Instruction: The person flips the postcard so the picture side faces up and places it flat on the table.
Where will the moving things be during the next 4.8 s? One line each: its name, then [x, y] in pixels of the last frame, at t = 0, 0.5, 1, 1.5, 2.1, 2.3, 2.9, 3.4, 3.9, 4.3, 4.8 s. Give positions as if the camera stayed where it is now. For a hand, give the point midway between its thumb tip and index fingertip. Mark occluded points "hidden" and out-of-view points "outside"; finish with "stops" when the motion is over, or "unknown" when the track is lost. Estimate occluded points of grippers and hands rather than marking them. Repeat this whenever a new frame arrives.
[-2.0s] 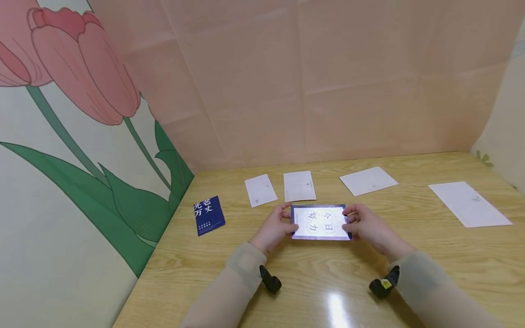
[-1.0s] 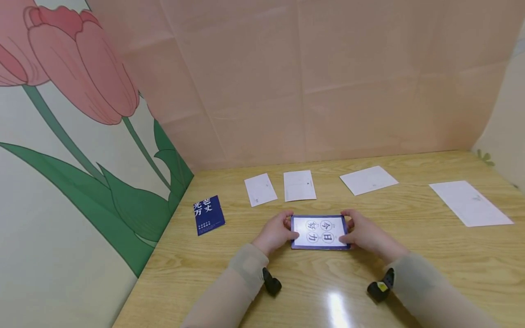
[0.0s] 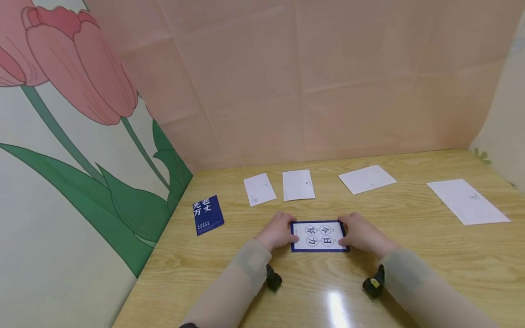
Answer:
blue-bordered postcard with four Chinese characters: [319, 236] [319, 238] [319, 239] [322, 245] [323, 249] [323, 248] [308, 245] [283, 247] [252, 251] [231, 254] [214, 256]
left hand: [308, 230] [309, 235] [309, 239] [313, 249] [330, 257] [336, 259] [321, 255] [295, 256] [265, 259] [244, 263] [227, 265]
right hand: [348, 231] [346, 229] [344, 239] [341, 238] [337, 242] [337, 242] [338, 242] [344, 245] stops

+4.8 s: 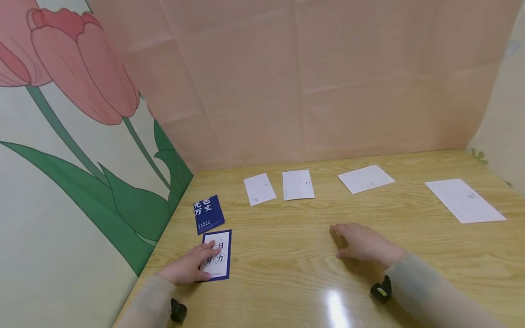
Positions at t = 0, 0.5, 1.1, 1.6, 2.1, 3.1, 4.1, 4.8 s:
red postcard with white back: [463, 200] [463, 200] [463, 200] hidden hidden [406, 225] [355, 235] [331, 244]
left hand: [228, 263] [223, 263] [224, 263] [224, 263] [224, 262] [224, 264] [286, 256] [313, 244]
right hand: [343, 242] [369, 231] [440, 204] unknown

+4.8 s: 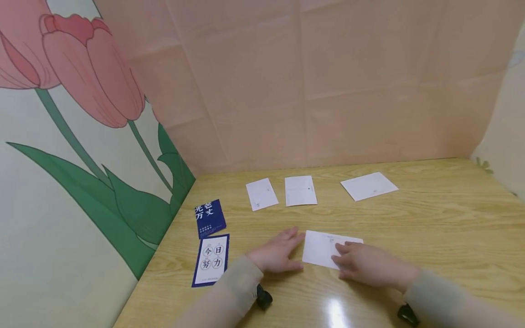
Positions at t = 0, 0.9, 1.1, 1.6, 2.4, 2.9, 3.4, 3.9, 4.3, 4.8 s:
left hand: [315, 250] [323, 257] [322, 256] [320, 253] [319, 248] [318, 249] [317, 247] [317, 245] [316, 242] [314, 237]
right hand: [345, 269] [353, 262] [355, 259] [356, 254] [359, 251] [358, 252] [359, 249] [358, 249] [359, 246] [356, 239]

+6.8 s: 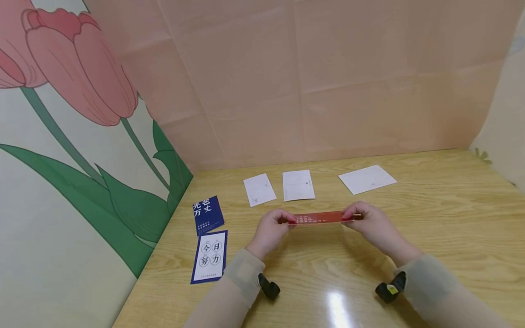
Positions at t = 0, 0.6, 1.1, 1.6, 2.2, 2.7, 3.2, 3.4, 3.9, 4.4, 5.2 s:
red postcard with white back: [321, 218] [319, 213] [316, 211] [319, 218] [318, 224] [320, 229] [322, 232] [322, 235] [324, 237] stops
left hand: [304, 223] [300, 218] [303, 217] [306, 221] [305, 222] [305, 225] [307, 226] [309, 228] stops
right hand: [354, 221] [355, 218] [354, 213] [351, 217] [349, 222] [351, 223] [353, 227] [353, 228] [355, 231] [343, 237] [325, 264]

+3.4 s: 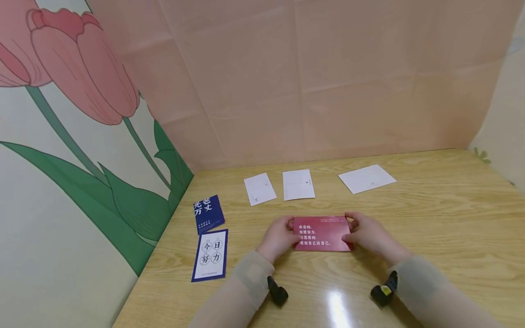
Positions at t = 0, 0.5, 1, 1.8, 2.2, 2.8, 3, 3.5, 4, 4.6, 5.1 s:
red postcard with white back: [322, 233] [324, 236] [325, 237] [327, 236] [339, 233] [372, 226] [380, 223] [413, 217] [438, 210] [450, 208] [450, 208]
white postcard: [259, 189] [259, 189] [259, 189] [259, 189] [259, 189] [259, 189] [259, 189] [259, 189] [260, 189] [258, 196] [262, 209]
left hand: [309, 227] [311, 231] [312, 232] [310, 230] [309, 229] [307, 227] [305, 225] [287, 207] [285, 203] [285, 215] [287, 236]
right hand: [353, 227] [355, 230] [342, 235] [325, 262] [338, 261] [373, 247] [383, 242] [414, 233] [437, 226] [450, 224] [450, 223]

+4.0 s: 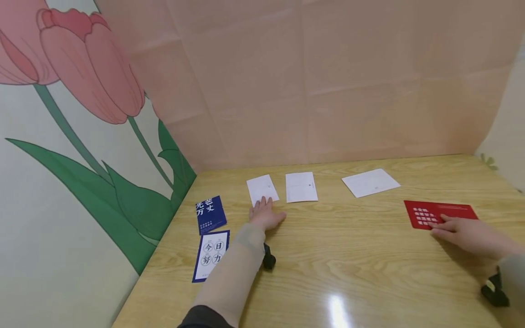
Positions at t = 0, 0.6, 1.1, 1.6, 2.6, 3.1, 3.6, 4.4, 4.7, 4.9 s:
red postcard with white back: [444, 216] [456, 213] [456, 213] [456, 213] [455, 213] [458, 213] stops
white postcard: [262, 190] [260, 197] [264, 211] [268, 231] [323, 255] [330, 258] stops
left hand: [288, 205] [287, 217] [289, 238] [289, 267] [315, 280] [319, 275] [319, 274] [317, 276] [320, 272] [321, 267]
right hand: [442, 232] [456, 230] stops

